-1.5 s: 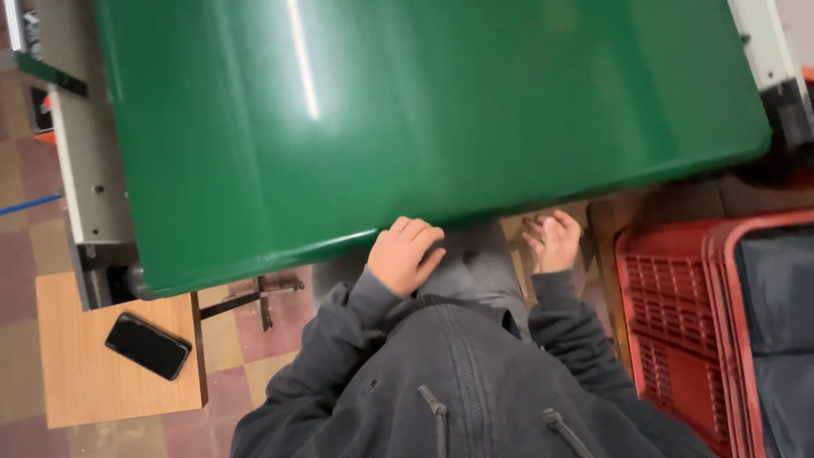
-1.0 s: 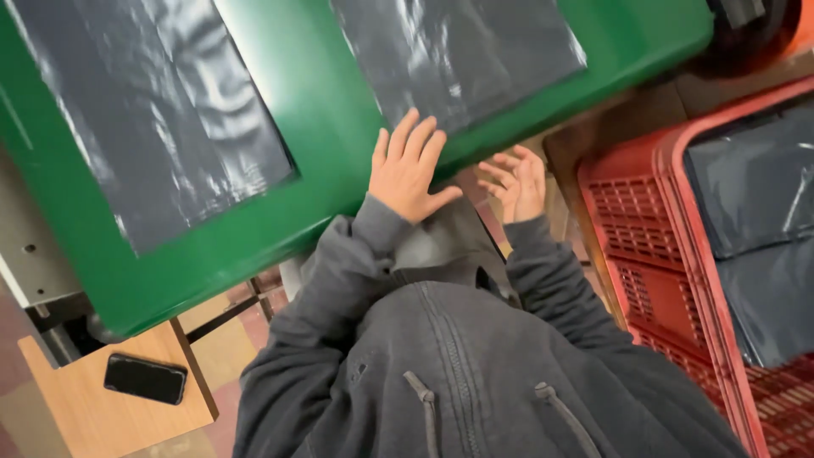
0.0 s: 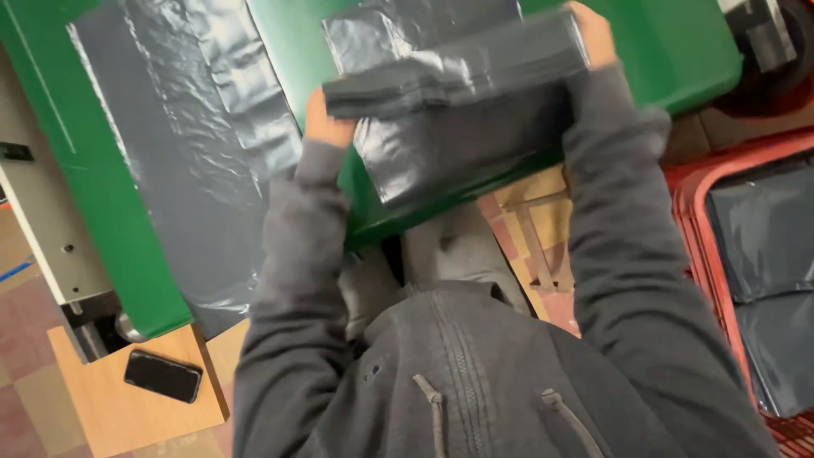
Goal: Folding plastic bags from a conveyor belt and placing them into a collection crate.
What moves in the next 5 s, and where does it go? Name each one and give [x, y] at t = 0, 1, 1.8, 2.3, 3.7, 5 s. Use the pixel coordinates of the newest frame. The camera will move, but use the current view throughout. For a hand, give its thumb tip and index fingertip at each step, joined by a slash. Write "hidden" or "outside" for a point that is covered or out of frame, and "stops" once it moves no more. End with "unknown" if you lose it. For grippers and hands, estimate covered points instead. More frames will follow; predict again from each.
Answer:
dark gray plastic bag: [452, 95] [438, 81] [483, 152] [464, 164] [399, 184] [399, 184]
dark gray plastic bag: [191, 146] [191, 146] [191, 146] [191, 146] [259, 221] [291, 120]
left hand: [370, 125]/[363, 98] [471, 124]/[472, 101] [444, 133]/[416, 96] [413, 226]/[404, 187] [214, 350]/[216, 361] [129, 186]/[112, 179]
right hand: [550, 38]/[550, 25] outside/[502, 0] [497, 153]/[497, 115] [470, 161]/[480, 123] [391, 275]/[391, 263] [238, 91]/[236, 89]

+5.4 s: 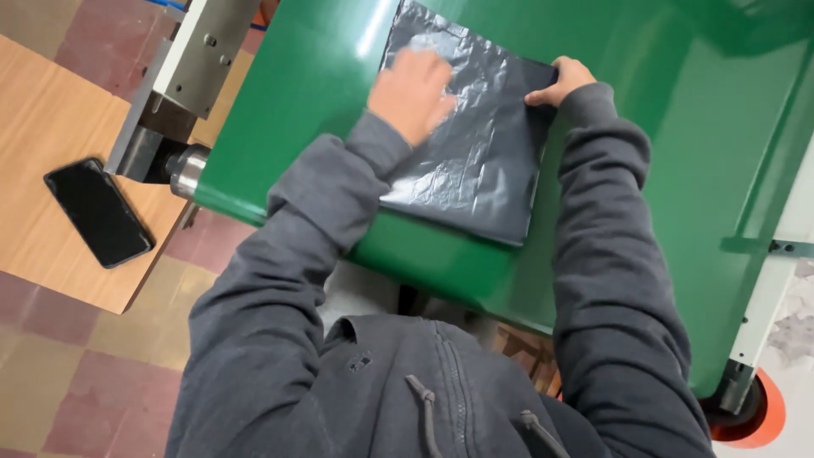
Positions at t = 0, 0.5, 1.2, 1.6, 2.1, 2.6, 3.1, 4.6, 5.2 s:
dark gray plastic bag: [468, 127] [447, 168] [439, 196] [472, 197] [501, 234] [621, 269] [600, 274] outside outside
left hand: [449, 103]/[444, 71] [373, 80]/[418, 101] [403, 254]/[394, 246] [440, 178]/[422, 181] [500, 230]/[496, 222] [625, 232]/[611, 223] [602, 244]/[595, 221] [659, 370]/[693, 365] [645, 360]/[672, 352]
right hand: [531, 101]/[553, 71] [522, 199]/[517, 196] [408, 259]/[404, 237] [491, 237]/[481, 221] [525, 266]/[532, 249] [668, 294]/[707, 300] [632, 293]/[687, 298] outside outside

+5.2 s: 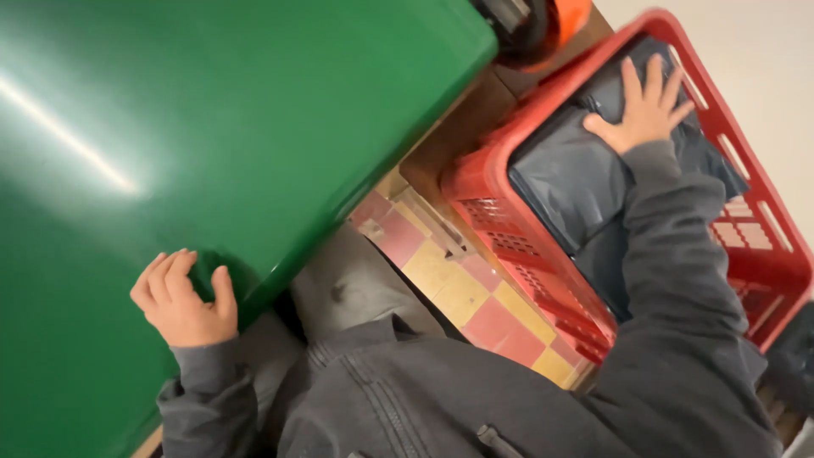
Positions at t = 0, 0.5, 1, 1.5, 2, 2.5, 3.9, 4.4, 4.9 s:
dark gray plastic bag: hidden hidden hidden hidden hidden hidden [292, 180] [313, 192] [216, 394]
left hand: [217, 272]/[193, 254] [203, 349]/[172, 349] outside outside outside outside [329, 271]/[286, 244] [387, 212]/[331, 197] [311, 371]/[283, 372]
right hand: [578, 122]/[627, 61] [638, 57]/[645, 40] unknown

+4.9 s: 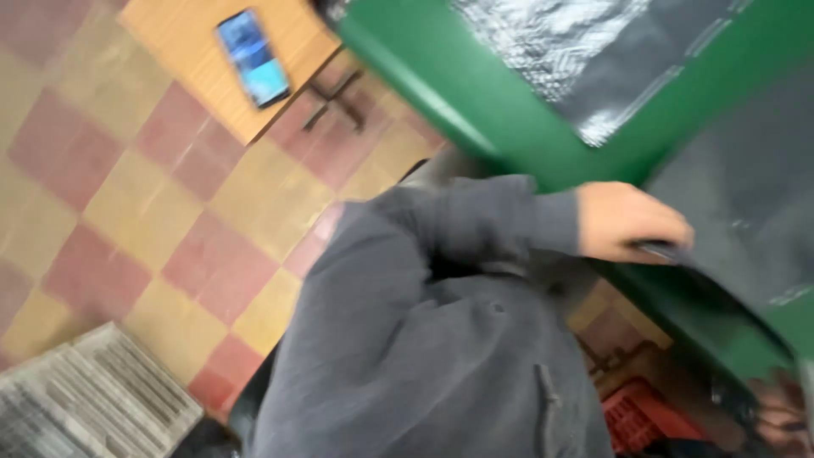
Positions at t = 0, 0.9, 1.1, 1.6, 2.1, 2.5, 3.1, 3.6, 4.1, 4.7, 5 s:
dark gray plastic bag: [744, 204] [685, 152] [682, 154] [699, 153] [652, 184] [660, 198] [658, 198] [661, 205] [678, 219] [674, 179] [674, 179]
dark gray plastic bag: [591, 51] [591, 51] [591, 51] [591, 51] [591, 51] [591, 51] [591, 51] [591, 51] [591, 51] outside outside
left hand: [656, 258]/[682, 240] [643, 90]/[634, 85] [644, 87]/[637, 77] [681, 36]/[667, 104] [603, 168]/[606, 113] [587, 233]/[588, 221] [567, 211]/[561, 207] [677, 155]/[644, 187] [663, 183]/[667, 148] [528, 84]/[541, 32] [533, 61]/[550, 42]

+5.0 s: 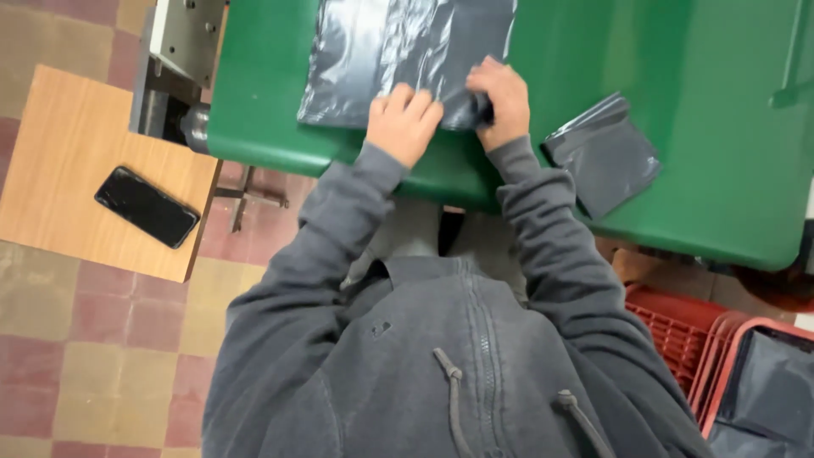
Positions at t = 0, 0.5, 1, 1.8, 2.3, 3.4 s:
dark gray plastic bag: [407, 53] [435, 54] [438, 31] [423, 37] [409, 41] [426, 58]
left hand: [427, 115]/[432, 96] [342, 73]/[341, 63] outside outside [375, 30]/outside [448, 19]/[425, 5]
right hand: [472, 110]/[471, 77] [540, 121]/[554, 102] outside outside [498, 46]/[495, 40] [473, 78]/[472, 74]

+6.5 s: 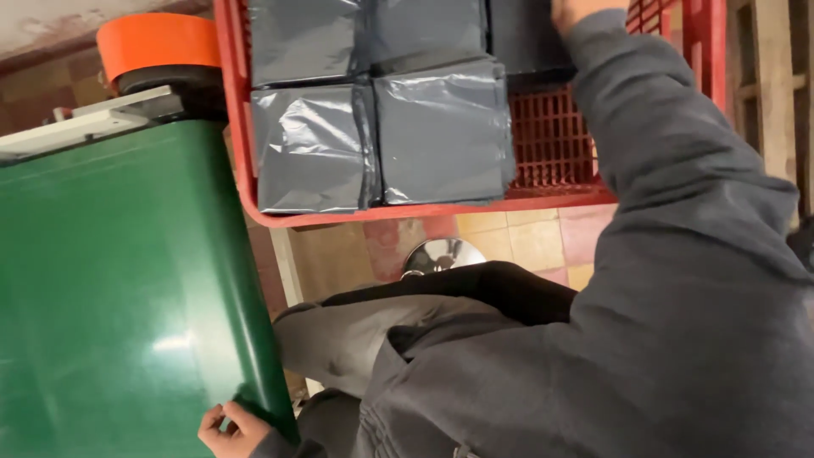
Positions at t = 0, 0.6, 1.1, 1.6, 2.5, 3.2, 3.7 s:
dark gray plastic bag: hidden hidden outside outside outside [45, 435] outside
left hand: [227, 407]/[222, 408] [245, 401]/[236, 402] [263, 441]/[268, 440] outside [208, 439]/[215, 400] [147, 357]/[144, 349] [122, 414]/[108, 401]

